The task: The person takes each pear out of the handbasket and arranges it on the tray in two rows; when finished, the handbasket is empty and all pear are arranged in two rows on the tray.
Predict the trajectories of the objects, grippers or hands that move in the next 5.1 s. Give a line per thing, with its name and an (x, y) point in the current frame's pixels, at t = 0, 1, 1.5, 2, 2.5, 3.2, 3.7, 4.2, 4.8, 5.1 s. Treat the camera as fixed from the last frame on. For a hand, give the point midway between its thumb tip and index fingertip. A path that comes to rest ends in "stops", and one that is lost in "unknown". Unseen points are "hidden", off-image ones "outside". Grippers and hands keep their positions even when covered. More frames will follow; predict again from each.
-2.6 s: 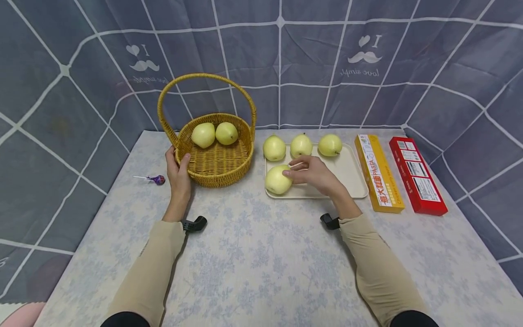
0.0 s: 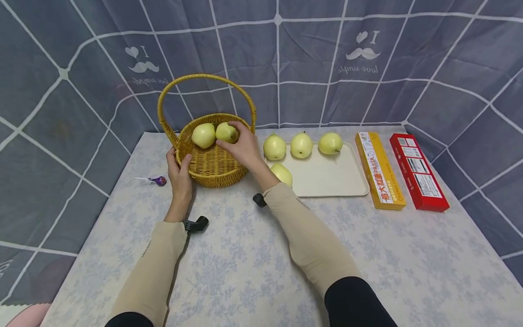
pale yellow-green pear: (226, 134) (222, 138) (220, 143) (222, 133) (239, 141) (295, 159) (312, 171) (307, 174) (304, 170) (308, 173)
right hand: (220, 131) (216, 133) (214, 139) (214, 129) (230, 138) (289, 154) (307, 165) (308, 164) (302, 162) (304, 166)

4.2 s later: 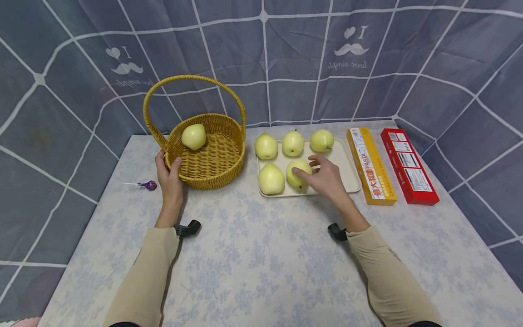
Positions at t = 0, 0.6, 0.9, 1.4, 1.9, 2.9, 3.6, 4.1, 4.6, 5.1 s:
right hand: (300, 163) (294, 161) (296, 165) (303, 160) (287, 143) (197, 135) (186, 131) (183, 138) (182, 140) (192, 137)

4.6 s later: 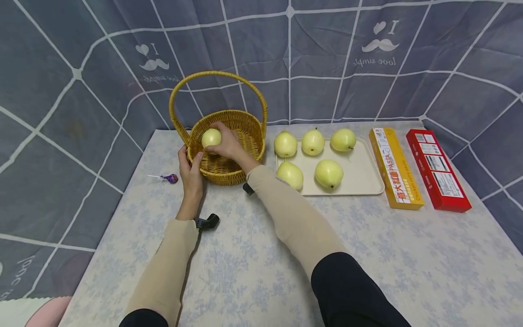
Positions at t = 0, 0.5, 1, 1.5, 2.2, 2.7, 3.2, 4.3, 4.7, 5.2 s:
pale yellow-green pear: (212, 140) (221, 137) (233, 144) (258, 146) (321, 160) (351, 161) (361, 173) (369, 175) (365, 174) (363, 173)
right hand: (204, 136) (214, 134) (226, 141) (252, 143) (315, 156) (346, 157) (357, 170) (367, 165) (362, 169) (360, 168)

